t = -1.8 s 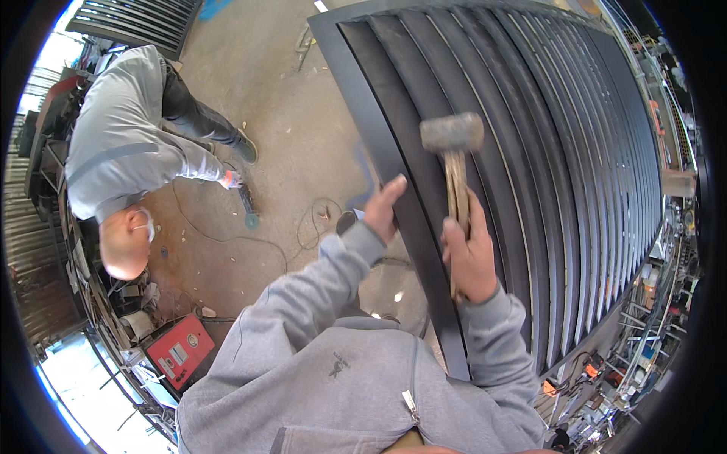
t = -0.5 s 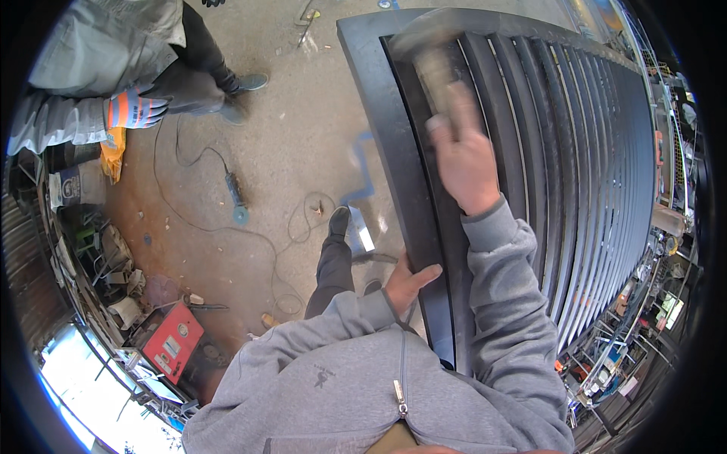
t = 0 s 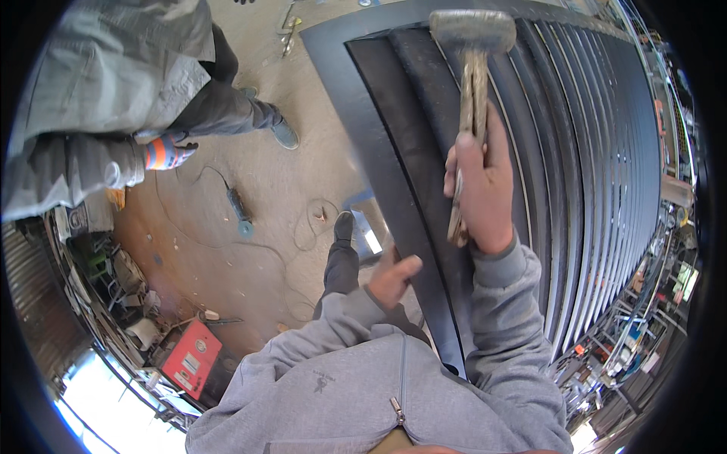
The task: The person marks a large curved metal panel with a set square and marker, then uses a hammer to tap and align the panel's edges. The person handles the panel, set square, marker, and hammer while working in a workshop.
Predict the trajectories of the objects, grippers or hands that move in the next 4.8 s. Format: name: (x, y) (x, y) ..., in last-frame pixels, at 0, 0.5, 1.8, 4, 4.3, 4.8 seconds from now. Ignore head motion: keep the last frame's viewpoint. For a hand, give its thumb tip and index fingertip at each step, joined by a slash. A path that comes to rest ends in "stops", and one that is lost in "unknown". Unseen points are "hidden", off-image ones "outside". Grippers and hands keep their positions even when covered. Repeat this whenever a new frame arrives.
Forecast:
wooden-handled mallet hammer: (474, 89) (450, 150) (462, 104) (435, 60) (453, 82) (457, 215)
left hand: (414, 255)/(421, 231) (372, 207)/(408, 180) (374, 203)/(405, 185) (384, 203)/(400, 179) (384, 205)/(402, 180) (314, 91)/(335, 70)
right hand: (461, 137)/(472, 103) (435, 206)/(447, 172) (458, 156)/(471, 126) (425, 118)/(454, 66) (443, 141)/(460, 107) (446, 265)/(454, 230)

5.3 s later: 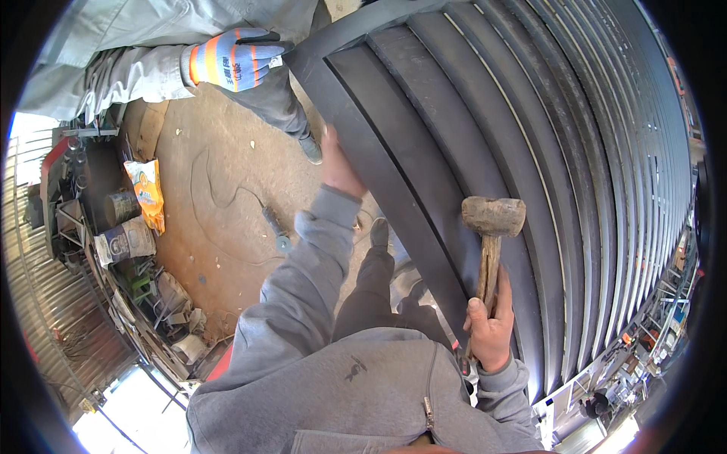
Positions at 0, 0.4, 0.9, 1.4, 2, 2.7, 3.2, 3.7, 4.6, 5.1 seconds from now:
wooden-handled mallet hammer: (491, 252) (496, 272) (496, 267) (506, 279) (503, 285) (505, 306) (510, 278) (463, 215) (487, 213) (486, 220)
left hand: (324, 122)/(354, 111) (356, 153)/(381, 134) (373, 150)/(402, 133) (400, 155)/(426, 144) (386, 148)/(408, 138) (332, 98)/(316, 84) (338, 87)/(319, 77) (339, 93)/(319, 81) (307, 74)/(303, 73) (317, 64)/(325, 65)
right hand: (472, 299)/(494, 265) (480, 312)/(500, 280) (482, 311)/(499, 278) (484, 319)/(502, 286) (483, 322)/(498, 294) (485, 330)/(502, 302) (485, 311)/(503, 288) (436, 252)/(463, 222) (444, 233)/(470, 223) (435, 231)/(468, 232)

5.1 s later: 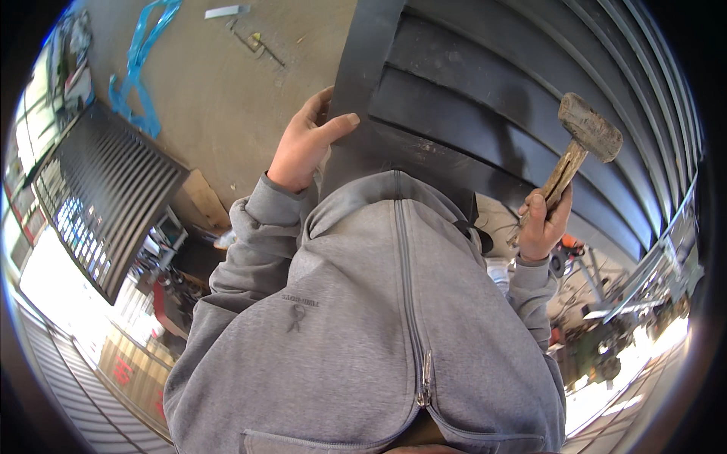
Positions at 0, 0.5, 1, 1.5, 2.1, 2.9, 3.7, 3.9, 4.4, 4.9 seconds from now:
wooden-handled mallet hammer: (570, 161) (498, 212) (478, 201) (474, 197) (471, 194) (471, 193) (469, 193) (468, 193) (467, 191) (442, 179)
left hand: (353, 117)/(345, 93) (356, 111)/(357, 93) (348, 108)/(349, 88) (352, 109)/(350, 89) (355, 111)/(356, 89) (358, 109)/(357, 90) (362, 109)/(361, 90) (361, 110)/(360, 89) (364, 110)/(363, 89) (356, 90)/(368, 73)
right hand: (539, 195)/(559, 171) (454, 243)/(479, 222) (440, 236)/(460, 213) (436, 235)/(458, 210) (433, 234)/(455, 208) (429, 233)/(452, 210) (430, 233)/(451, 212) (429, 233)/(450, 211) (426, 233)/(451, 211) (406, 230)/(438, 200)

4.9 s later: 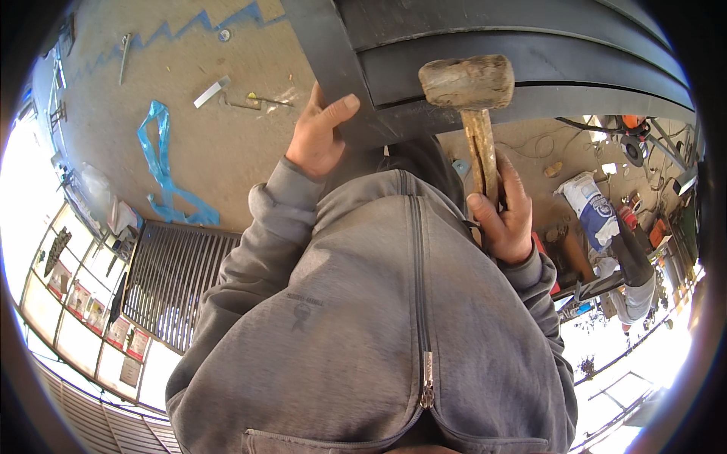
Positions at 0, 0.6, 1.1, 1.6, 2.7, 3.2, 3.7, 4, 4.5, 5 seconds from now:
wooden-handled mallet hammer: (477, 127) (440, 95) (444, 109) (476, 130) (575, 184) (476, 171) (456, 133) (468, 129) (424, 96) (370, 58)
left hand: (346, 93)/(350, 72) (344, 87)/(354, 58) (338, 88)/(350, 61) (340, 88)/(345, 59) (323, 86)/(351, 74) (332, 76)/(357, 64) (335, 69)/(358, 58) (320, 62)/(340, 46) (285, 81)/(283, 37) (277, 217)/(294, 169)
right hand: (470, 196)/(486, 150) (464, 180)/(477, 120) (464, 192)/(480, 134) (479, 201)/(500, 152) (560, 208)/(552, 192) (472, 193)/(460, 178) (443, 152)/(440, 138) (448, 143)/(446, 142) (409, 121)/(406, 101) (367, 93)/(359, 66)

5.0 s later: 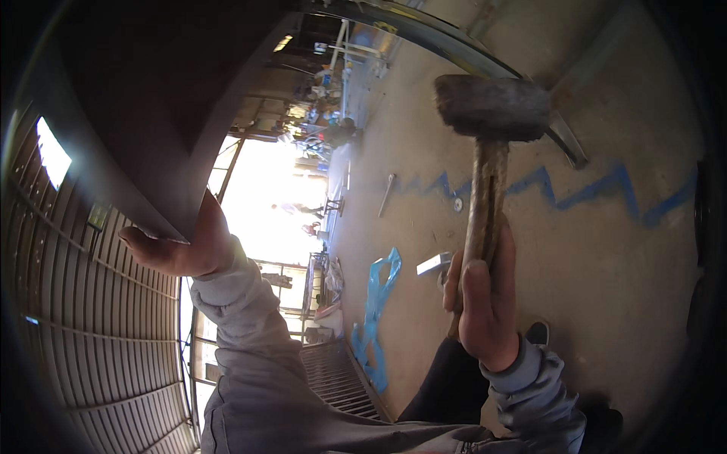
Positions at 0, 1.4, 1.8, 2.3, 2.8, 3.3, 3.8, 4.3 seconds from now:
wooden-handled mallet hammer: (490, 176) (330, 100) (412, 156) (464, 191) (458, 183) (458, 188) (452, 199) (456, 200)
left hand: (122, 236)/(123, 191) (157, 227)/(123, 198) (143, 225)/(111, 192) (125, 230)/(104, 199) (129, 247)/(117, 199) (138, 238)/(124, 192) (143, 224)/(132, 181) (140, 225)/(133, 184)
right hand: (475, 263)/(483, 205) (270, 141)/(276, 113) (385, 189)/(396, 163) (451, 230)/(458, 216) (456, 233)/(457, 214) (455, 246)/(460, 218) (452, 263)/(454, 234) (456, 265)/(456, 234)

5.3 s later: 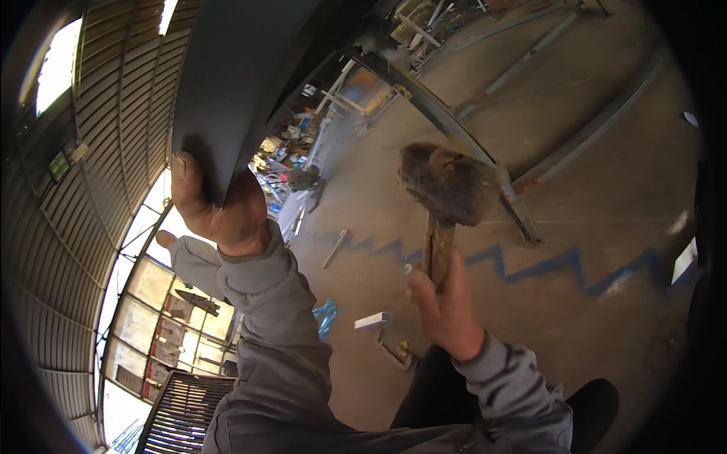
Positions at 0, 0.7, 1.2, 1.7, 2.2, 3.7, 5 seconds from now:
wooden-handled mallet hammer: (441, 230) (400, 137) (339, 146) (458, 202) hidden hidden hidden
left hand: (164, 171)/(181, 127) (156, 170)/(170, 120) (154, 175)/(163, 130) (194, 189)/(222, 117) (264, 188)/(266, 105) unknown
right hand: (407, 276)/(428, 239) (314, 151)/(336, 127) (311, 179)/(331, 146) (425, 231)/(436, 225) (596, 450)/(616, 436) unknown

